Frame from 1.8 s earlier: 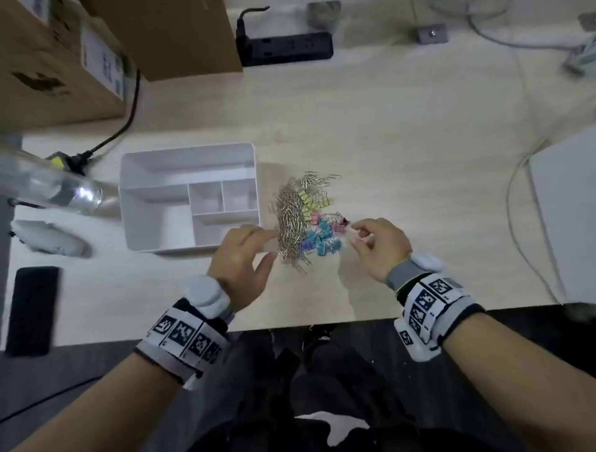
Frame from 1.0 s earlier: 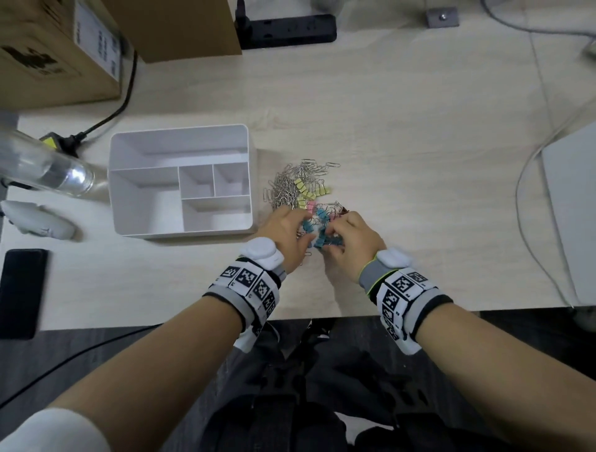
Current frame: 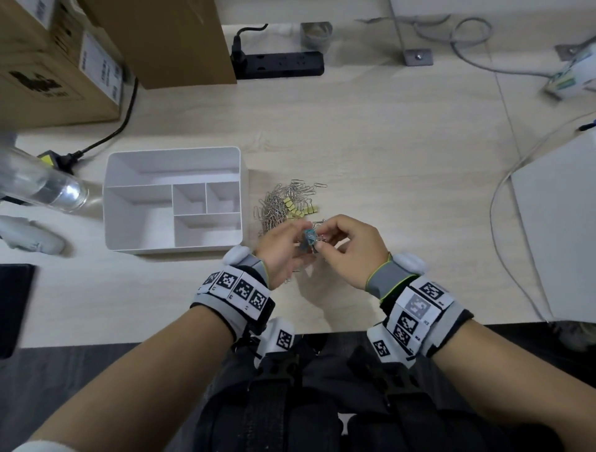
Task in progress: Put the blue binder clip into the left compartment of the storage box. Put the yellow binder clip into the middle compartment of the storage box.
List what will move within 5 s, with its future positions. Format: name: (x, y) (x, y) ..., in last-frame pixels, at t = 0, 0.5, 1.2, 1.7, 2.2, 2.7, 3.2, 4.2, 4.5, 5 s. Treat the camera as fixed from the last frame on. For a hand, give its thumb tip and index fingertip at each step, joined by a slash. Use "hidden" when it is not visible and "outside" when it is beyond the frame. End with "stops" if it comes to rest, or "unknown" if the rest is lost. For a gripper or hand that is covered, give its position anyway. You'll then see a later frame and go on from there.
bunch of teal-blue binder clips: (309, 239) (285, 265) (280, 237) (268, 240) (216, 214) (158, 169) (164, 172) (174, 177) stops
dark blue binder clip: (290, 257) (290, 257) (290, 257) (290, 257) (290, 257) hidden hidden (299, 254) (289, 249) (269, 239)
left hand: (303, 225)/(314, 227) (286, 215)/(299, 241) (278, 208)/(294, 225) (259, 215)/(277, 227) (211, 192)/(223, 201) (144, 136)/(154, 154) (190, 146)/(194, 153) (298, 247)/(294, 253) (284, 239)/(282, 246) (269, 227)/(261, 230)
right hand: (319, 244)/(316, 235) (327, 268)/(328, 245) (323, 209)/(318, 205) (313, 224)/(318, 231) (222, 204)/(218, 200) (232, 239)/(232, 226) (248, 233)/(246, 217) (343, 236)/(339, 228) (324, 213)/(321, 207) (290, 218)/(286, 213)

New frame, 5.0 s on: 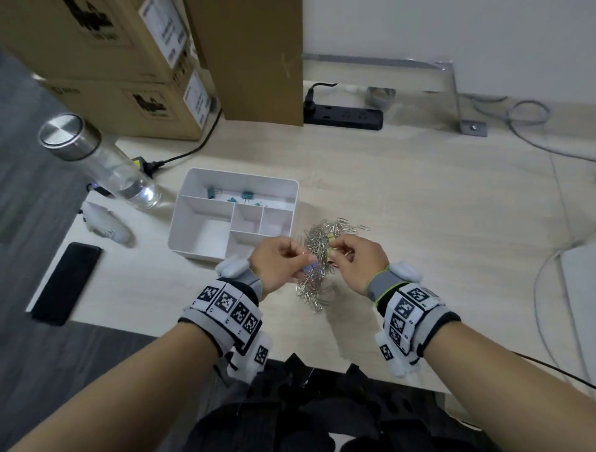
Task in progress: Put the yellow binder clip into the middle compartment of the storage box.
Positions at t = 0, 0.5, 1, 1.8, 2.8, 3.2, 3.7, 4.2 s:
dark blue binder clip: (309, 268) (272, 246) (240, 227) stops
bunch of yellow binder clips: (337, 245) (337, 245) (337, 245) (363, 249) (366, 264) (370, 255) (317, 254) (307, 260)
left hand: (313, 258)/(306, 258) (246, 218)/(248, 220) (330, 257)/(331, 245) (331, 259)/(331, 250) (323, 260)/(333, 246) (328, 236)/(337, 235) (318, 229)/(331, 240) (315, 241)/(325, 247)
right hand: (332, 252)/(328, 247) (334, 250)/(331, 246) (356, 242)/(356, 234) (372, 238)/(370, 243) (372, 253)/(367, 255) (379, 246)/(371, 248) (339, 231)/(337, 225) (339, 257)/(336, 252)

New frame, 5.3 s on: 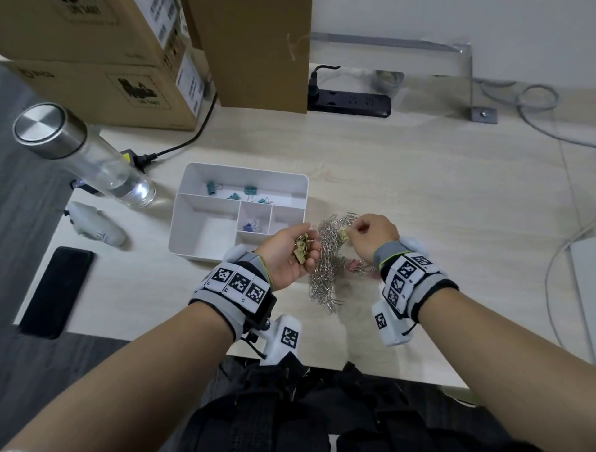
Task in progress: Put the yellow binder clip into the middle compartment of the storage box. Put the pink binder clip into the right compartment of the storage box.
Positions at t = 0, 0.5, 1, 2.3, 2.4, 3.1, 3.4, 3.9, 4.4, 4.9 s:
bunch of yellow binder clips: (302, 248) (286, 244) (278, 245) (269, 257) stops
pink binder clip: hidden hidden hidden (360, 266) (358, 268) (351, 268) (352, 262) (354, 251) (303, 225) (261, 219)
left hand: (310, 226)/(317, 237) (294, 219)/(306, 229) (284, 218)/(296, 228) (361, 266)/(358, 252) (363, 271)/(366, 252) (359, 265)/(356, 264) (362, 278)/(358, 262) (358, 252)/(352, 241) (313, 226)/(306, 225) (251, 227)/(261, 190)
right hand: (348, 228)/(349, 233) (312, 232)/(310, 223) (278, 257)/(284, 228) (407, 250)/(403, 246) (402, 262)/(399, 256) (378, 268)/(378, 252) (385, 263)/(379, 258) (364, 248)/(363, 241) (306, 229)/(309, 224) (258, 218)/(252, 216)

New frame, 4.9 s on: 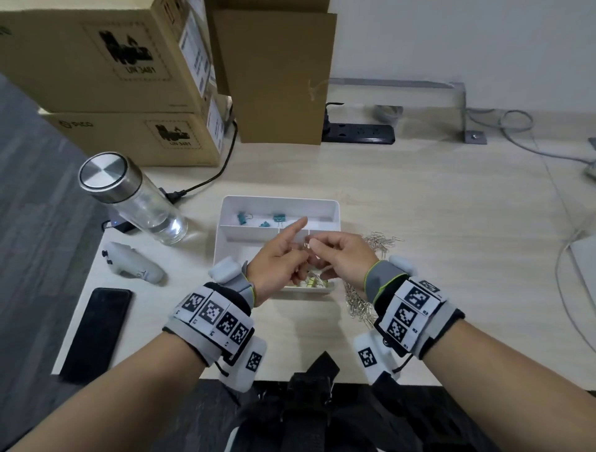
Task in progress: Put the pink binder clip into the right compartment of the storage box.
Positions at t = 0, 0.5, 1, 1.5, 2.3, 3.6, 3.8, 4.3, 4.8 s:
pink binder clip: (307, 243) (301, 240) (303, 234) (299, 240) hidden (286, 282) (294, 277) (300, 284) (298, 293)
silver paper clip: hidden hidden hidden hidden (231, 248) (250, 261) stops
left hand: (306, 252)/(309, 217) (296, 250)/(308, 239) (297, 241)/(299, 255) (299, 246)/(302, 260) (238, 250)/(235, 260) (287, 288)/(297, 274) (299, 286)/(293, 273) (321, 302)/(304, 262) (303, 299)/(296, 283)
right hand: (309, 243)/(303, 242) (307, 240)/(307, 236) (303, 225)/(303, 225) (300, 234)/(297, 237) (285, 271)/(283, 276) (324, 246)/(330, 246) (329, 244)/(330, 242) (303, 283)/(301, 283) (300, 294)/(293, 289)

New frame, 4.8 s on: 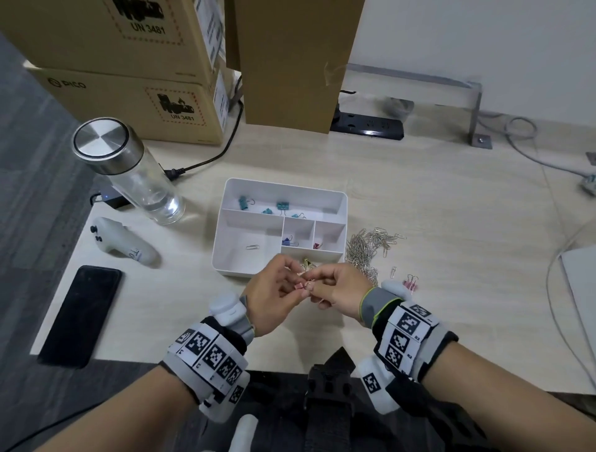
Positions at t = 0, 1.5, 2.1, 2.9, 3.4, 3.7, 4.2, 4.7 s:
pink binder clip: (303, 285) (301, 272) (311, 259) (323, 244) stops
tangled pink binder clips: (410, 283) (410, 283) (410, 283) (413, 284) (415, 284) (408, 285) (359, 270) (331, 274)
left hand: (308, 291)/(303, 275) (293, 279)/(298, 287) (254, 263)/(247, 251) (296, 273)/(297, 248) (344, 274)/(345, 266) (341, 286)/(342, 279) (361, 289)/(361, 259) (332, 280)/(338, 256)
right hand: (305, 286)/(298, 281) (300, 260)/(306, 267) (271, 244)/(266, 243) (358, 246)/(353, 258) (409, 282)/(425, 272) (406, 282)/(407, 286) (360, 261)/(363, 268) (329, 285)/(335, 264)

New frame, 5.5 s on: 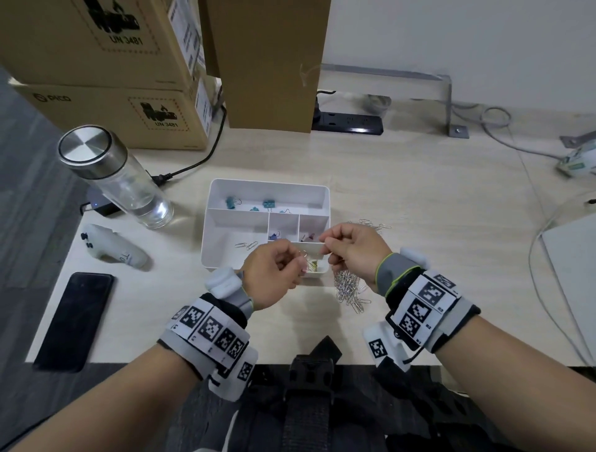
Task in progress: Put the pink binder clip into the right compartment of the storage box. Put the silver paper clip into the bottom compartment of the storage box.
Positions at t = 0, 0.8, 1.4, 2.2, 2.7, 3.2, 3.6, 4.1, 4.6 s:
white storage box: (267, 226) (267, 226) (267, 226) (267, 226) (267, 226) (265, 228) (252, 224) (260, 218) (260, 218)
tangled pink binder clips: (304, 258) (297, 266) (266, 253) (297, 230) (319, 213) stops
left hand: (301, 259)/(302, 267) (301, 253)/(301, 267) (275, 249)/(280, 252) (280, 281)/(278, 241) (278, 257)/(277, 241) (208, 230)/(200, 220) (215, 262)/(197, 247) (307, 263)/(289, 231) (354, 251)/(336, 223)
right hand: (326, 240)/(321, 242) (301, 235)/(300, 238) (292, 243)/(286, 247) (269, 272)/(269, 271) (329, 232)/(328, 231) (330, 269)/(332, 248) (334, 257)/(334, 236) (363, 260)/(366, 245) (364, 222)/(365, 215)

